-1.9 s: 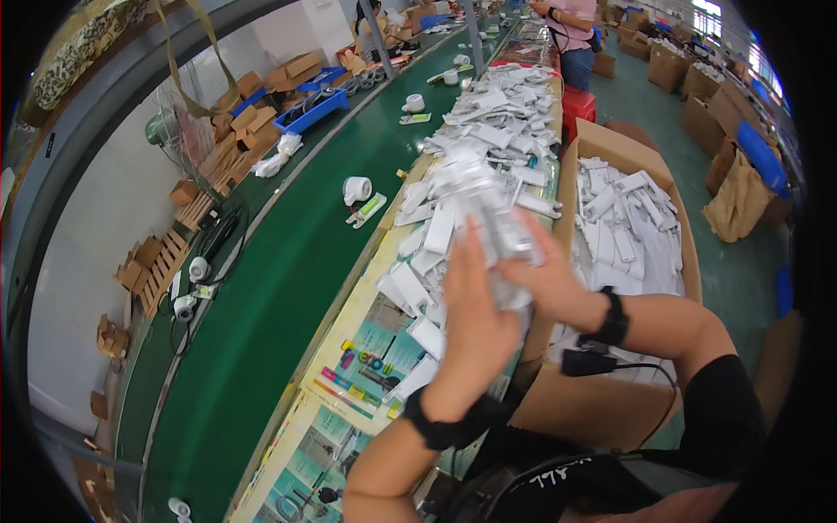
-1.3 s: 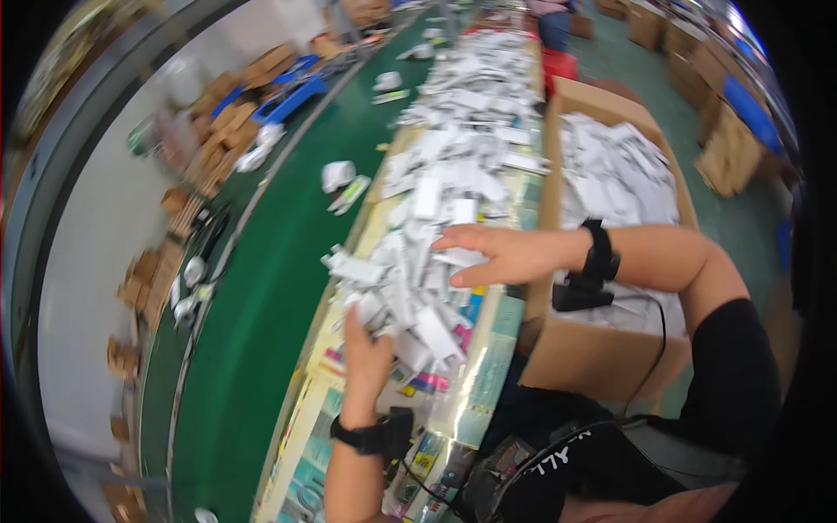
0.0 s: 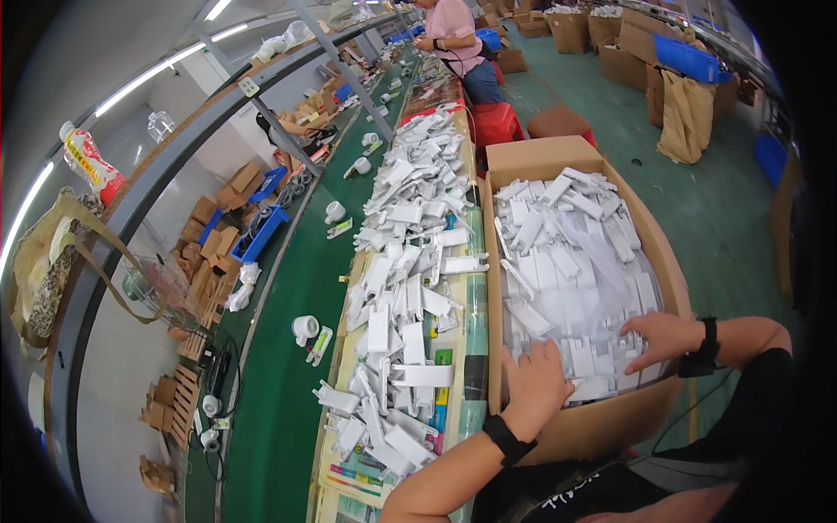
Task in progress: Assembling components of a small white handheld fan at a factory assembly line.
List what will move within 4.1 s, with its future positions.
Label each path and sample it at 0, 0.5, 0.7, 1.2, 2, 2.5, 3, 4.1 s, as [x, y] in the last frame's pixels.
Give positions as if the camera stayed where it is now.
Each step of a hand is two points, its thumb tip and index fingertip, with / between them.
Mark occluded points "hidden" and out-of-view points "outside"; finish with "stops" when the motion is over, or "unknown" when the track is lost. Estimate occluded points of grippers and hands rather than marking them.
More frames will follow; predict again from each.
bunch of white handle covers: [595, 363] [604, 362] [612, 357] [587, 304] [359, 398] [389, 408] [387, 413] [384, 423]
translucent white packing sheet: [588, 288] [588, 288] [588, 288] [584, 292] [539, 315] [539, 315] [555, 309] [514, 286]
left hand: [567, 383]/[549, 344] [580, 383]/[577, 347] [579, 385]/[575, 353] [526, 350]/[513, 340] [348, 431]/[322, 415] [405, 460]/[393, 437] [470, 450]/[468, 420] [569, 329]/[548, 298]
right hand: [631, 374]/[627, 338] [635, 383]/[628, 359] [644, 367]/[640, 346] [640, 240]/[620, 225] [351, 400]/[355, 349] [578, 275]/[549, 263] [624, 252]/[616, 248] [547, 309]/[527, 306]

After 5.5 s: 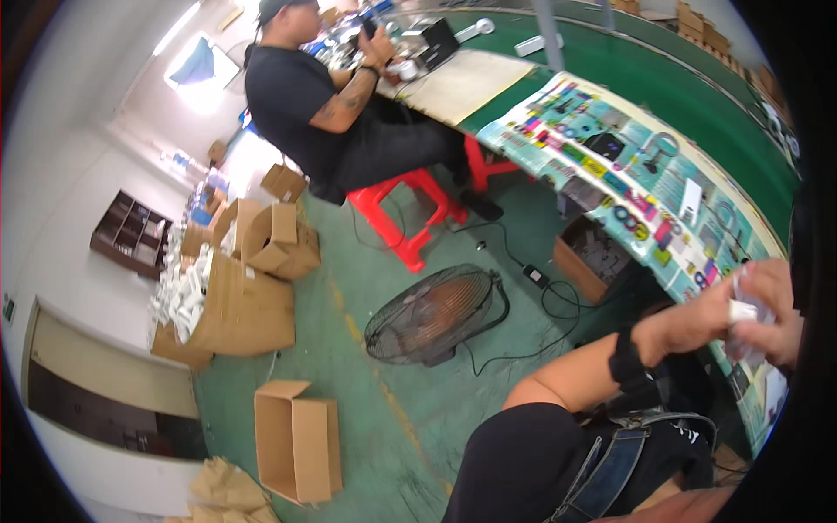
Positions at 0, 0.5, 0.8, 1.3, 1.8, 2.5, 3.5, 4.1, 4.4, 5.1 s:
translucent white packing sheet: [751, 320] [627, 296] hidden hidden hidden hidden hidden hidden hidden hidden
left hand: [739, 322]/[761, 268] [592, 317]/[596, 288] [330, 365]/[327, 351] [458, 242]/[455, 223] [644, 60]/[668, 11] [651, 83]/[646, 25] unknown
right hand: [742, 337]/[742, 314] [626, 368]/[602, 333] [676, 376]/[674, 357] [707, 380]/[709, 360] unknown

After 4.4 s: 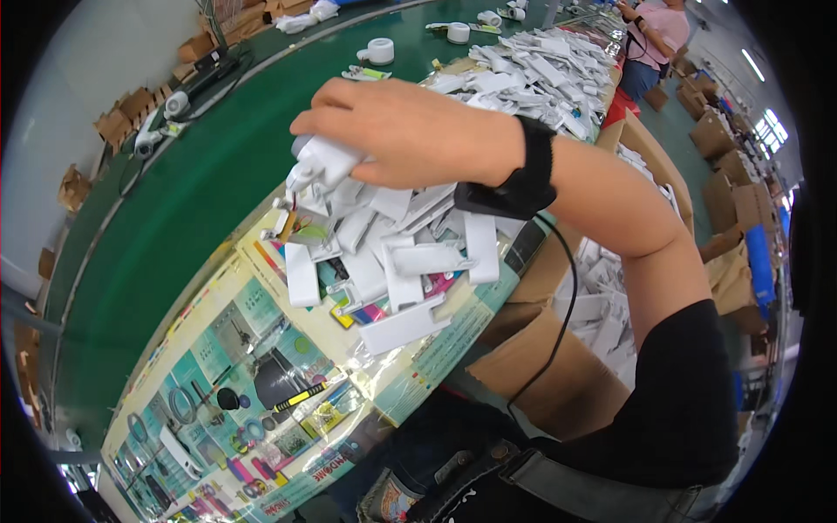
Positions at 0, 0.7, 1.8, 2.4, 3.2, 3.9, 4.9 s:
small white handheld fan: [314, 177] [250, 215] [236, 299] [177, 326] [257, 351] [257, 366] [279, 384]
right hand: [368, 156]/[315, 128] [298, 201]/[241, 178] [286, 282]/[215, 239] [192, 353]/[150, 264] [273, 305]/[222, 314] [260, 332]/[206, 347] [299, 407]/[233, 368]

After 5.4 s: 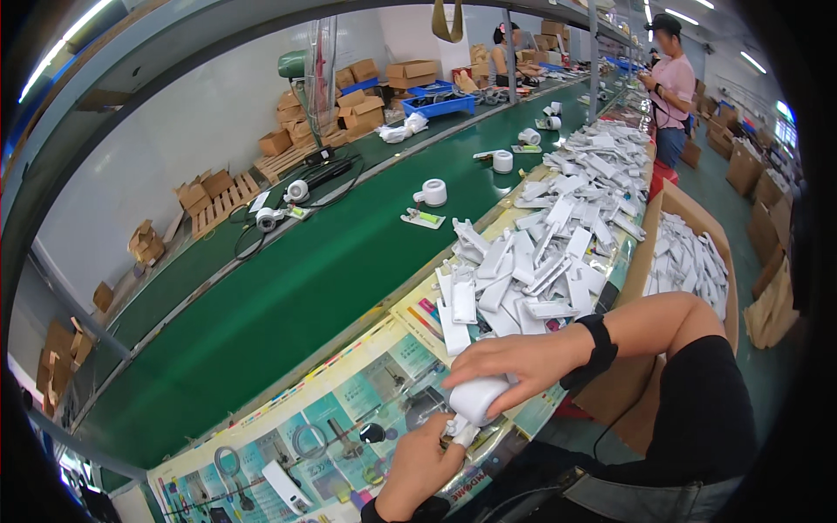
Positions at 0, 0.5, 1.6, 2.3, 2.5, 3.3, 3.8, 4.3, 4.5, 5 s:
small white handheld fan: [469, 412] [352, 394] [317, 409] [334, 409] [305, 403] [275, 422] [285, 433] [284, 438] [286, 438] [300, 408]
white plastic handle cover: hidden [494, 261] [339, 348] [358, 359] [372, 342] [342, 431] [347, 419] [348, 417] [359, 427] [356, 402]
left hand: [467, 436]/[456, 421] [347, 396]/[366, 381] [341, 411]/[330, 377] [359, 408]/[342, 379] [319, 403]/[314, 376] [288, 432]/[277, 388] [309, 429]/[281, 398] [311, 431]/[283, 401] [309, 435]/[285, 402] [308, 402]/[308, 381]
right hand: [494, 413]/[445, 377] [538, 276]/[506, 277] [371, 376]/[349, 360] [376, 385]/[354, 370] [397, 338]/[374, 304] [382, 429]/[365, 408] [374, 418]/[360, 387] [368, 415]/[374, 401] [379, 431]/[394, 405] [373, 394]/[391, 399]

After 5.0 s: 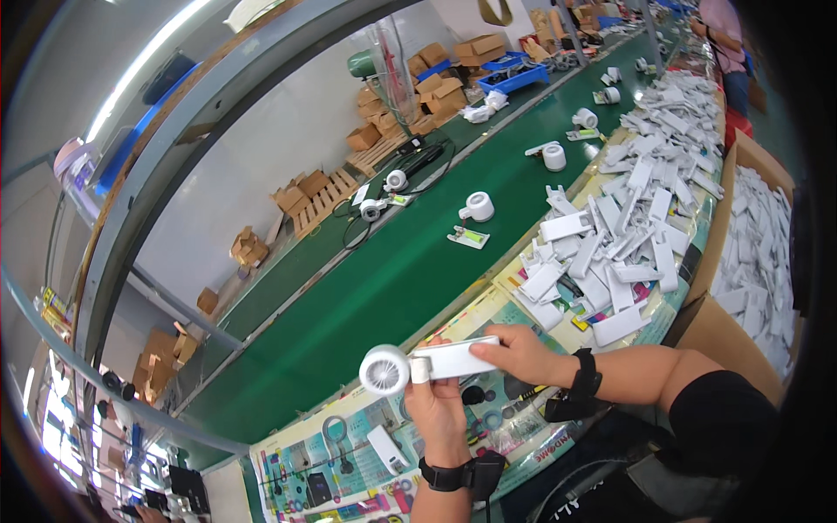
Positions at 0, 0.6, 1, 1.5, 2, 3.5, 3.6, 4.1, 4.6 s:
small white handheld fan: [408, 367] [403, 349] [401, 351] [413, 349] [411, 351] [323, 334] [308, 355] stops
white plastic handle cover: [456, 360] [443, 352] [442, 359] [446, 368] [445, 370] [310, 363] [303, 373] stops
small white handheld fan: [477, 209] [477, 209] [477, 209] [477, 209] [477, 209] [435, 248] [431, 259] [485, 340] [510, 358]
left hand: [415, 364]/[417, 347] [412, 362]/[434, 343] [440, 357]/[436, 345] [474, 360]/[447, 346] [486, 357]/[443, 344] [342, 341]/[322, 326] [361, 326]/[351, 318] [437, 371]/[453, 353] [483, 392]/[496, 374]
right hand: [473, 354]/[489, 361] [480, 331]/[489, 366] [477, 348]/[490, 371] [488, 349]/[491, 383] [489, 348]/[494, 381] [440, 250]/[417, 230] [438, 266]/[403, 245] [497, 344]/[465, 307] [519, 326]/[490, 338]

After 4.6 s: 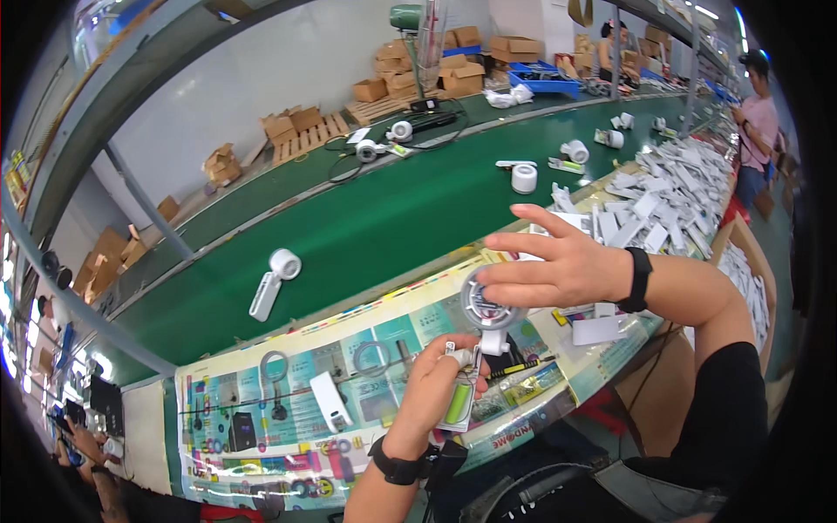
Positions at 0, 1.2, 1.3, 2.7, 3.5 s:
small white handheld fan: [487, 333] [516, 356] [503, 350] [355, 353] [343, 297]
white plastic handle cover: hidden hidden hidden [412, 332] [410, 306]
left hand: [461, 359]/[477, 343] [506, 380]/[507, 368] [504, 372]/[509, 363] [374, 352]/[359, 323] [366, 295]/[364, 274]
right hand: [524, 295]/[498, 297] [536, 325]/[506, 291] [532, 304]/[509, 277] [443, 330]/[433, 312] [440, 313]/[446, 305]

